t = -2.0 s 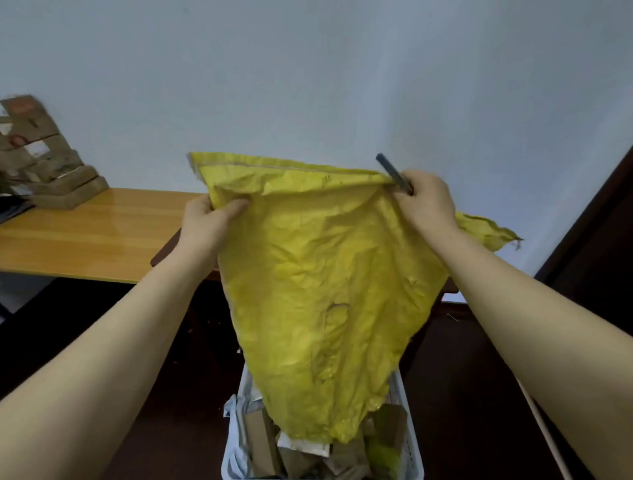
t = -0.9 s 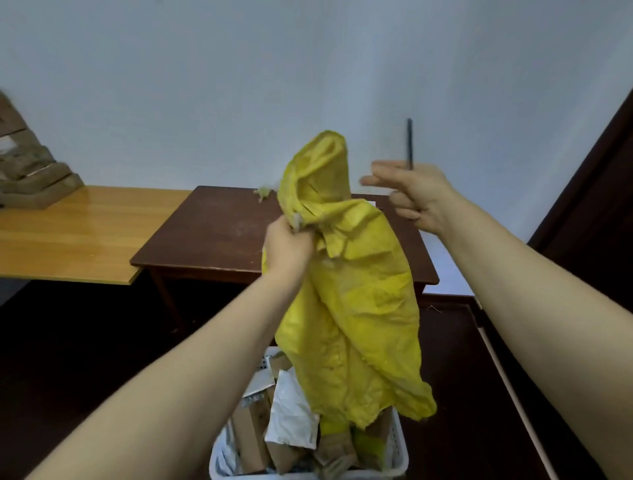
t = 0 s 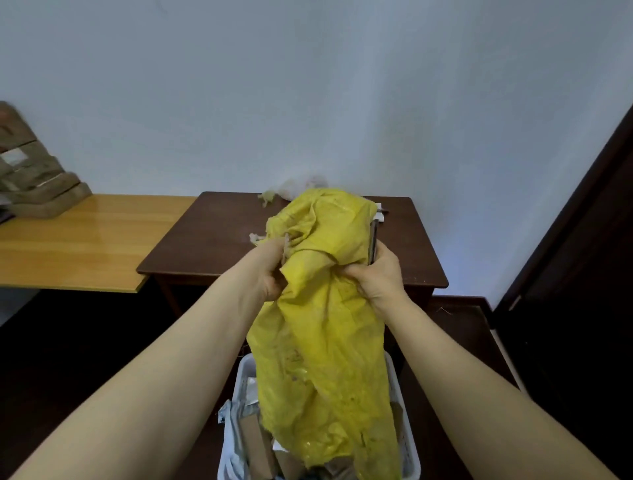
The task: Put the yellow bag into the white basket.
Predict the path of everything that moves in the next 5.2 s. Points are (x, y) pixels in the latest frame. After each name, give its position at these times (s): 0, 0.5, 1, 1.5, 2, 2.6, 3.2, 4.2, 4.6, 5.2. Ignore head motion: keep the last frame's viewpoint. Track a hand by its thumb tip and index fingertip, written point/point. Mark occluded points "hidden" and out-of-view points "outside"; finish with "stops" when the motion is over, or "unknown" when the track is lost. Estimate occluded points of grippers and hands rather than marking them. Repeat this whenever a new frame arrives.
yellow woven bag: (324, 327) (338, 337) (349, 359) (320, 363) (322, 365) (323, 382) (328, 375) (326, 335) (341, 356) (351, 321)
slim metal cutter (scissors): (373, 243) (348, 238) (332, 283) (383, 247) (384, 265) (381, 267) (384, 285) (407, 266) (384, 286) (384, 278)
left hand: (303, 229)/(308, 247) (343, 303)/(305, 239) (325, 283)/(325, 277) (362, 351)/(329, 250) (321, 285)/(325, 263) (357, 312)/(323, 236) (352, 322)/(319, 278) (340, 364)/(283, 267) (351, 335)/(323, 285) (348, 307)/(339, 281)
right hand: (331, 267)/(350, 238) (331, 268)/(323, 241) (328, 319)/(315, 241) (359, 272)/(366, 261) (357, 255)/(362, 272) (368, 293)/(364, 268) (360, 304)/(369, 307) (369, 300)/(379, 267) (355, 307)/(358, 306) (356, 304)/(365, 261)

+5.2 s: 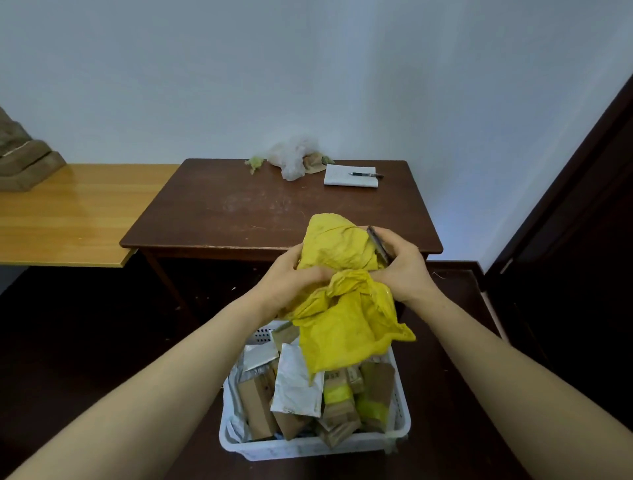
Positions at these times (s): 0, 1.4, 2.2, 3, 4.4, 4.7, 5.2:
yellow woven bag: (343, 292) (300, 265) (306, 303) (196, 473) outside outside (161, 421)
slim metal cutter (scissors): (379, 246) (388, 248) (365, 280) (275, 418) outside outside (259, 388)
white mailer with shipping label: hidden hidden outside outside outside outside (228, 390)
left hand: (340, 278)/(330, 251) (273, 279)/(280, 276) (361, 347)/(313, 302) outside/(183, 477) outside outside (174, 423)/(154, 428)
right hand: (349, 274)/(358, 228) (355, 278)/(375, 282) (328, 313)/(338, 313) (253, 433)/(249, 457) outside outside (249, 394)/(255, 412)

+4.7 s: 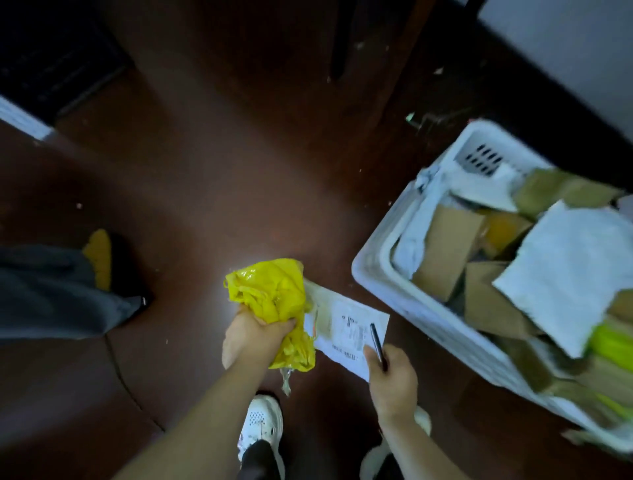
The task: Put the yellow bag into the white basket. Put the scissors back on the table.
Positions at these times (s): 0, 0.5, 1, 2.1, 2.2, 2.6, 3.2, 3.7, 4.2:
yellow woven bag: (274, 305) (408, 163) (513, 100) hidden hidden hidden hidden hidden hidden
slim metal cutter (scissors): (378, 347) outside (579, 150) hidden hidden hidden hidden hidden hidden
white mailer with shipping label: (344, 329) (536, 225) (513, 164) (506, 172) stops
left hand: (295, 315)/(264, 303) (448, 187)/(379, 167) (550, 116)/(480, 100) unknown
right hand: (368, 347)/(373, 361) (614, 253)/(592, 294) (556, 148)/(551, 171) unknown

